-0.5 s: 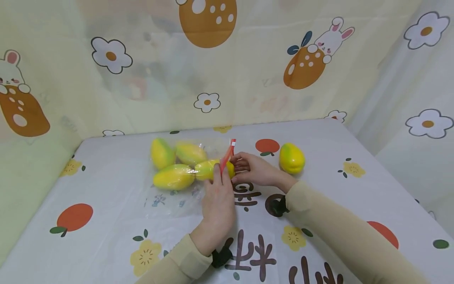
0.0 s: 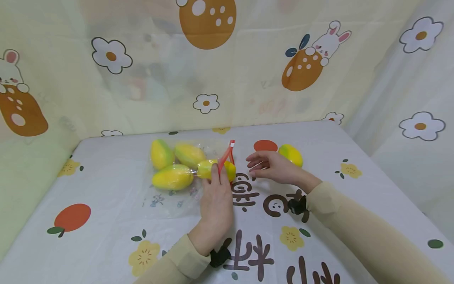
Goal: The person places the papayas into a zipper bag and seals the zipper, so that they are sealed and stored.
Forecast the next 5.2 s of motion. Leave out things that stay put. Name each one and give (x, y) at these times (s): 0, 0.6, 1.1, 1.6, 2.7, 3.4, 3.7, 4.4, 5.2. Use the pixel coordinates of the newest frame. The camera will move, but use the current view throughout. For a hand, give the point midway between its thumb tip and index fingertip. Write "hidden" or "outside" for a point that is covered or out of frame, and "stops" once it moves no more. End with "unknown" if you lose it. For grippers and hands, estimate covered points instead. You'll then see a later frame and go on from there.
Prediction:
yellow-green papaya: (290, 157) (290, 157) (290, 157) (289, 159) (274, 167) (253, 167) (251, 169) (248, 156) (244, 174)
right hand: (254, 167) (253, 164) (287, 149) (296, 150) (283, 163) (266, 165) (264, 166) (261, 157) (256, 172)

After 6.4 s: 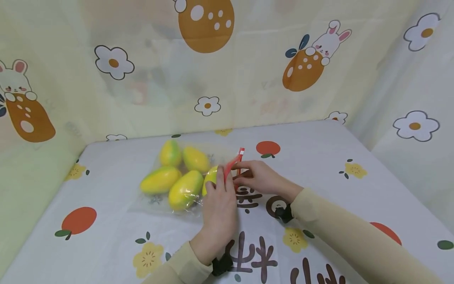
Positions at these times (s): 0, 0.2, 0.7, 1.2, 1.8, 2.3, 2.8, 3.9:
yellow-green papaya: (215, 180) (223, 165) stops
clear zipper bag with red seal: (187, 178) (188, 179) (188, 179) (186, 178) (185, 178) (185, 178) (198, 181) (203, 180)
left hand: (236, 182) (238, 185) (242, 189) (235, 189) (237, 194) (242, 169) (235, 139) (238, 140)
right hand: (239, 175) (250, 173) (263, 155) (248, 151) (242, 145) stops

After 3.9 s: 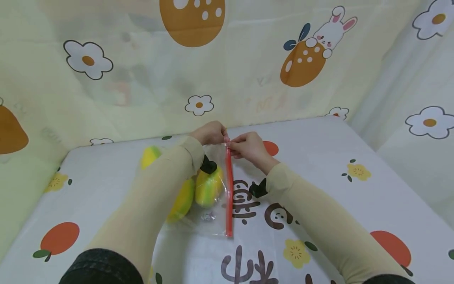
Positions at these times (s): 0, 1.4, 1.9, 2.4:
left hand: (234, 142) (225, 133) (228, 133) (229, 130)
right hand: (235, 145) (239, 181) (247, 200) (253, 219)

